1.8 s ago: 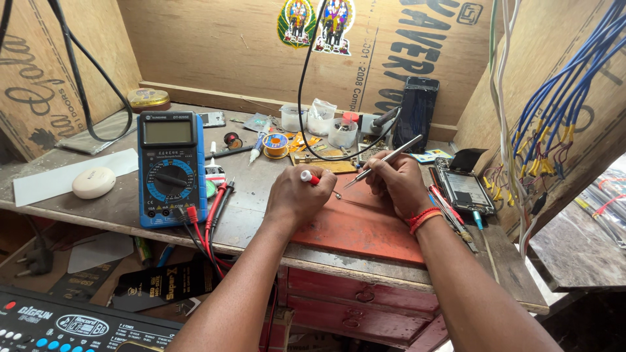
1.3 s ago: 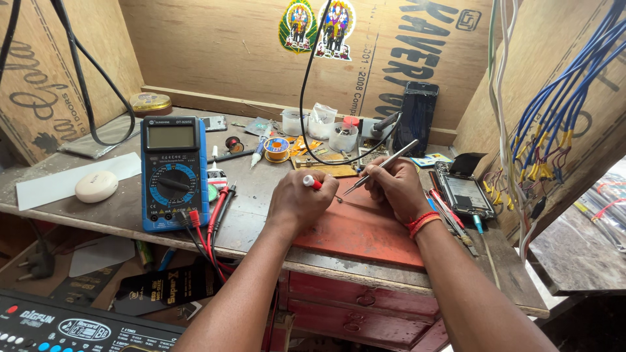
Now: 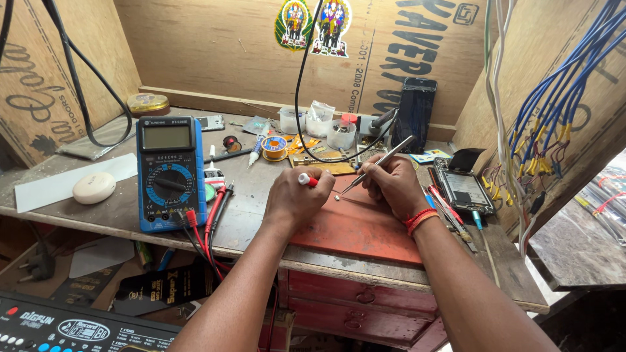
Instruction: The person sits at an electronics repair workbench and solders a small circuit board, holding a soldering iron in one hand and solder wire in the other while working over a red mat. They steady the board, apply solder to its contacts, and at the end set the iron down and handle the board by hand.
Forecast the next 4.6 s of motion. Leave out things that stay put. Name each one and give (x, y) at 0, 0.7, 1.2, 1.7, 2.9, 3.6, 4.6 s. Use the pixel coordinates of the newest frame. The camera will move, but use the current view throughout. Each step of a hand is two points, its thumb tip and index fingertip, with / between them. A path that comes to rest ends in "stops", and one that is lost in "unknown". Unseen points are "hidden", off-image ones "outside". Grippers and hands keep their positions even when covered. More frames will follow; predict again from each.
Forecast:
metal tweezers: (377, 165) (379, 161) (378, 165) (397, 161) (402, 165) (398, 164) (408, 165)
right hand: (366, 164)/(364, 173) (365, 160)/(363, 166) (363, 163)/(363, 161) (386, 155)/(379, 157) (400, 156)/(389, 160) (392, 157)/(384, 161) (407, 154)/(384, 163)

